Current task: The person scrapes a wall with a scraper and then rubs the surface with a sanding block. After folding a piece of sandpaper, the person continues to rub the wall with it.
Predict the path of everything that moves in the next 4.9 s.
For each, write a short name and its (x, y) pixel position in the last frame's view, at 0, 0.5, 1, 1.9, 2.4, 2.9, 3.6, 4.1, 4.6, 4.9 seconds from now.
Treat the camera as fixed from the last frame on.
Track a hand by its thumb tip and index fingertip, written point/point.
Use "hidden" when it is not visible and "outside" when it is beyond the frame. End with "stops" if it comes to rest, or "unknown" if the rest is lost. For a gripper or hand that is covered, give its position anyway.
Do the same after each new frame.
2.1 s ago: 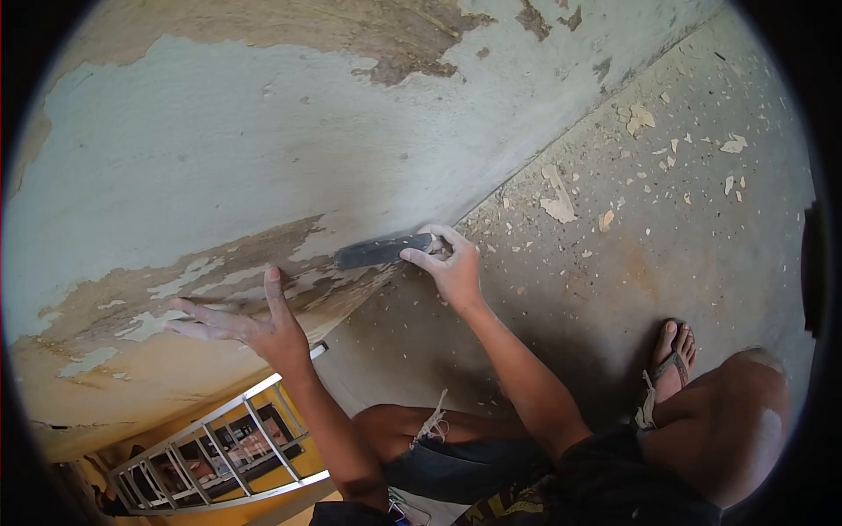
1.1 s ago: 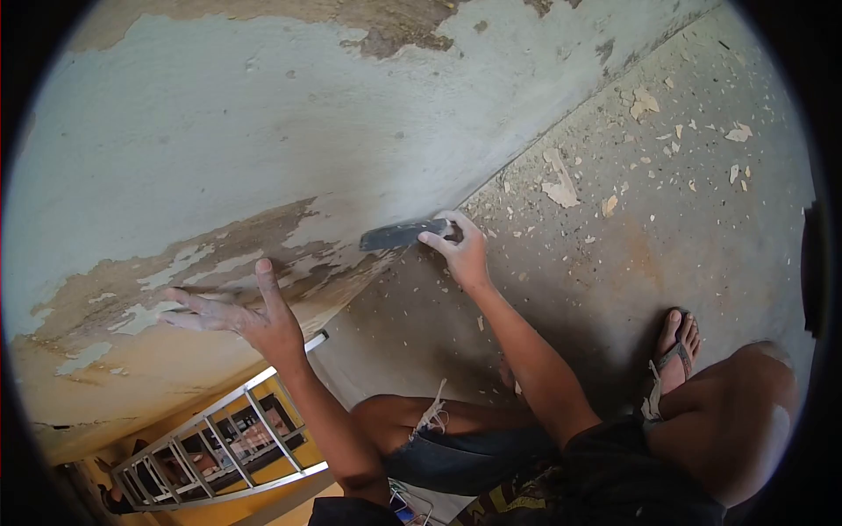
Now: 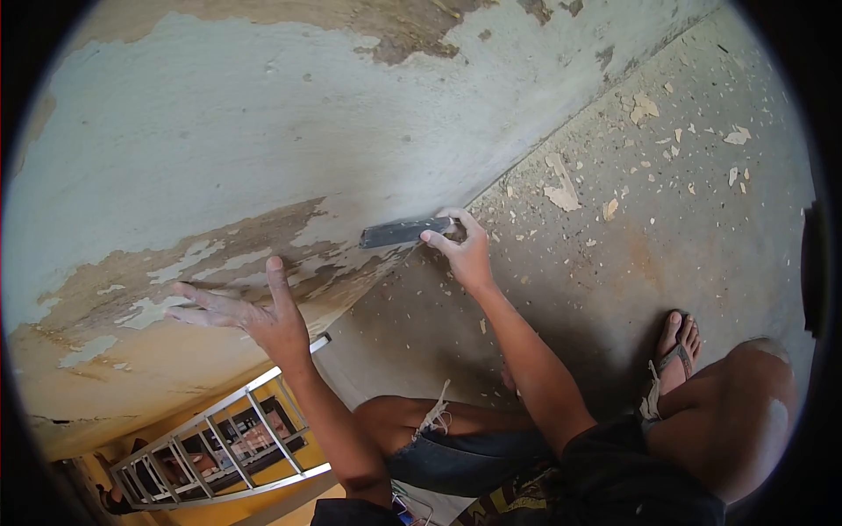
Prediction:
folded dark gray sandpaper: (407, 231) (431, 224) (393, 235) (428, 216) (397, 219) (429, 215) (430, 214) (407, 216) (442, 212) (448, 209)
right hand: (435, 233)/(448, 221) (441, 225)/(451, 214) (422, 236)/(436, 221) (437, 219)/(447, 208) (420, 221)/(430, 211) (441, 220)/(453, 209) (444, 218)/(458, 209) (435, 217)/(450, 203) (452, 214)/(464, 201) (457, 213)/(470, 201)

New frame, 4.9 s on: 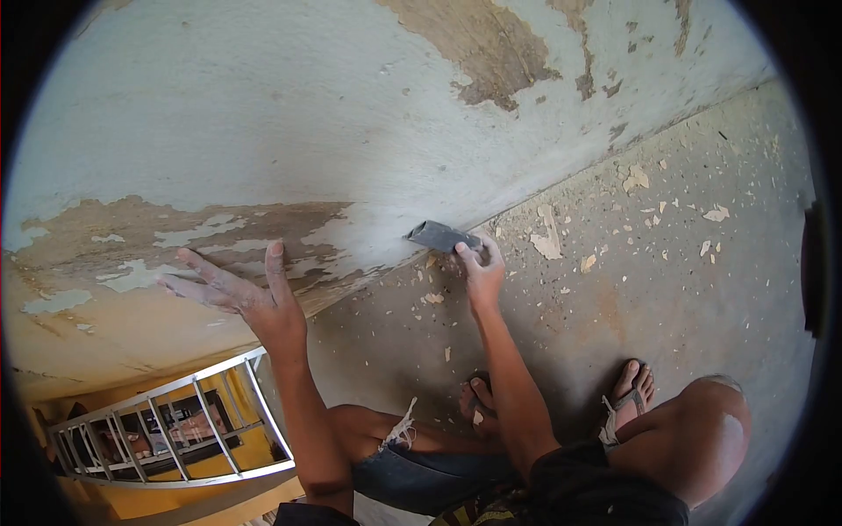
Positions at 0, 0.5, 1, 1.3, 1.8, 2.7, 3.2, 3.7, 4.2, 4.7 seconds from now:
folded dark gray sandpaper: (443, 238) (408, 238) (432, 233) (429, 234) (410, 238) (447, 235) (398, 246) (414, 251) (391, 237) (419, 239)
right hand: (452, 244)/(465, 234) (441, 245)/(455, 236) (441, 238)/(454, 229) (439, 241)/(453, 232) (433, 245)/(447, 234) (454, 241)/(465, 232) (422, 253)/(437, 244) (424, 253)/(438, 245) (417, 244)/(429, 234) (429, 244)/(442, 238)

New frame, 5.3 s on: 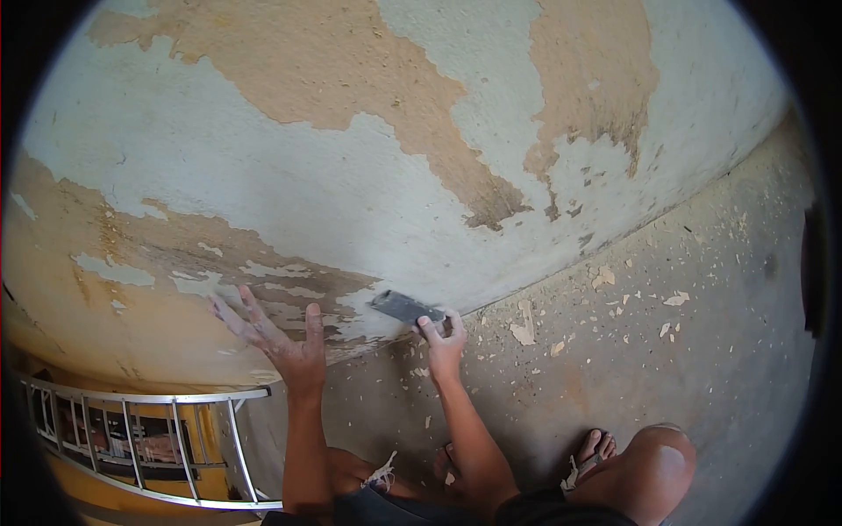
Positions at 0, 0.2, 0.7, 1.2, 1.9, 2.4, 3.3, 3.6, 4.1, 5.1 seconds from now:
folded dark gray sandpaper: (408, 310) (419, 318) (400, 322) (409, 328) (418, 327) (407, 315) (426, 318) (429, 312) (393, 305) (407, 303)
left hand: (313, 304)/(238, 285) (319, 300)/(245, 279) (321, 302)/(237, 286) (312, 307)/(230, 295) (316, 304)/(239, 290) (317, 302)/(238, 291) (340, 298)/(265, 275) (342, 298)/(261, 277) (339, 304)/(274, 267) (339, 303)/(275, 266)
right hand: (427, 319)/(438, 312) (434, 325)/(444, 321) (417, 332)/(430, 325) (417, 330)/(429, 324) (426, 330)/(436, 323) (427, 325)/(436, 317) (439, 324)/(450, 318) (437, 314)/(447, 311) (416, 317)/(429, 312) (433, 312)/(444, 309)

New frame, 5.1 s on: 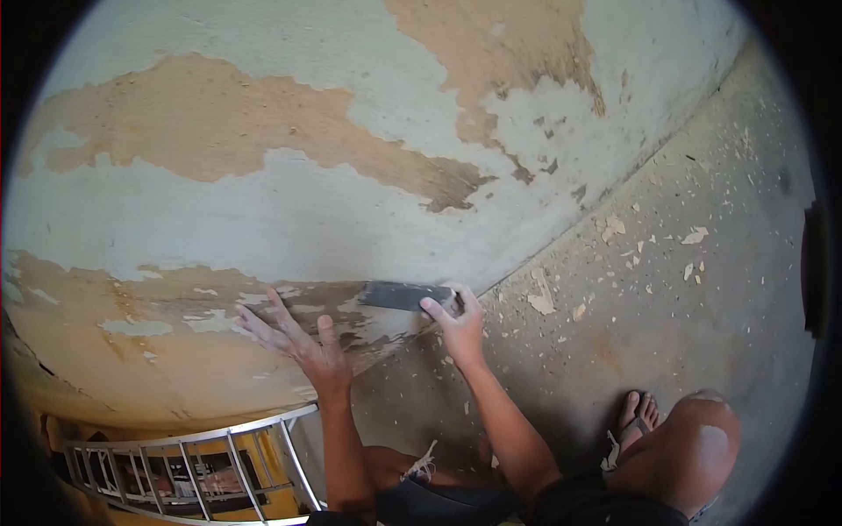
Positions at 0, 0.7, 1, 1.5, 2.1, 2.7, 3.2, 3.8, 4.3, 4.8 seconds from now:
folded dark gray sandpaper: (408, 297) (421, 297) (434, 290) (465, 286) (450, 282) (466, 270) (492, 270) (475, 269) (495, 279) (469, 268)
left hand: (327, 313)/(265, 292) (328, 311)/(266, 292) (328, 308)/(267, 291) (326, 308)/(263, 293) (359, 310)/(286, 292) (360, 310)/(286, 291) unknown
right hand: (435, 301)/(447, 295) (440, 300)/(453, 293) (456, 296)/(465, 290) (475, 287)/(485, 277) (472, 285)/(478, 273) (492, 275)/(501, 262) (502, 273)/(508, 263) (497, 275)/(503, 266) (504, 280)/(509, 272) (494, 273)/(500, 263)

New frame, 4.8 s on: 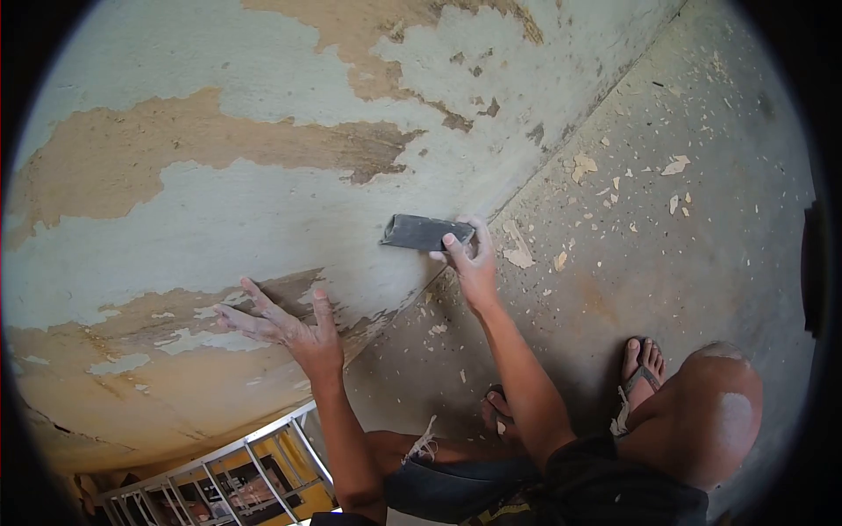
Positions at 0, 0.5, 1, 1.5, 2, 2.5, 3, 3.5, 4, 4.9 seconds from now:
folded dark gray sandpaper: (428, 234) (460, 236) (432, 232) (438, 227) (435, 230) (414, 227) (441, 237) (407, 232) (424, 238) (396, 220)
right hand: (455, 235)/(461, 223) (469, 235)/(475, 225) (454, 235)/(462, 223) (451, 229)/(459, 217) (452, 233)/(465, 221) (437, 230)/(449, 217) (452, 243)/(464, 233) (441, 235)/(450, 226) (435, 240)/(446, 229) (432, 224)/(440, 212)

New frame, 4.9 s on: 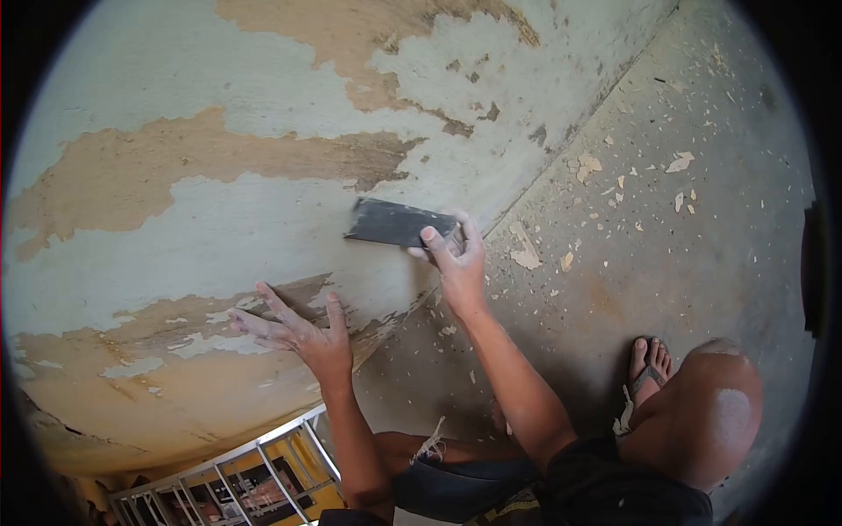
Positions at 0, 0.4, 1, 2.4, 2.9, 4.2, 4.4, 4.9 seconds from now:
folded dark gray sandpaper: (401, 225) (434, 217) (424, 219) (440, 214) (480, 229) (465, 215) (468, 241) (476, 203)
right hand: (437, 229)/(445, 216) (454, 221)/(464, 210) (455, 221)/(467, 209) (467, 222)/(477, 211) (490, 236)/(498, 231) (480, 232)/(479, 226) (483, 249)/(480, 247) (487, 227)/(481, 224)

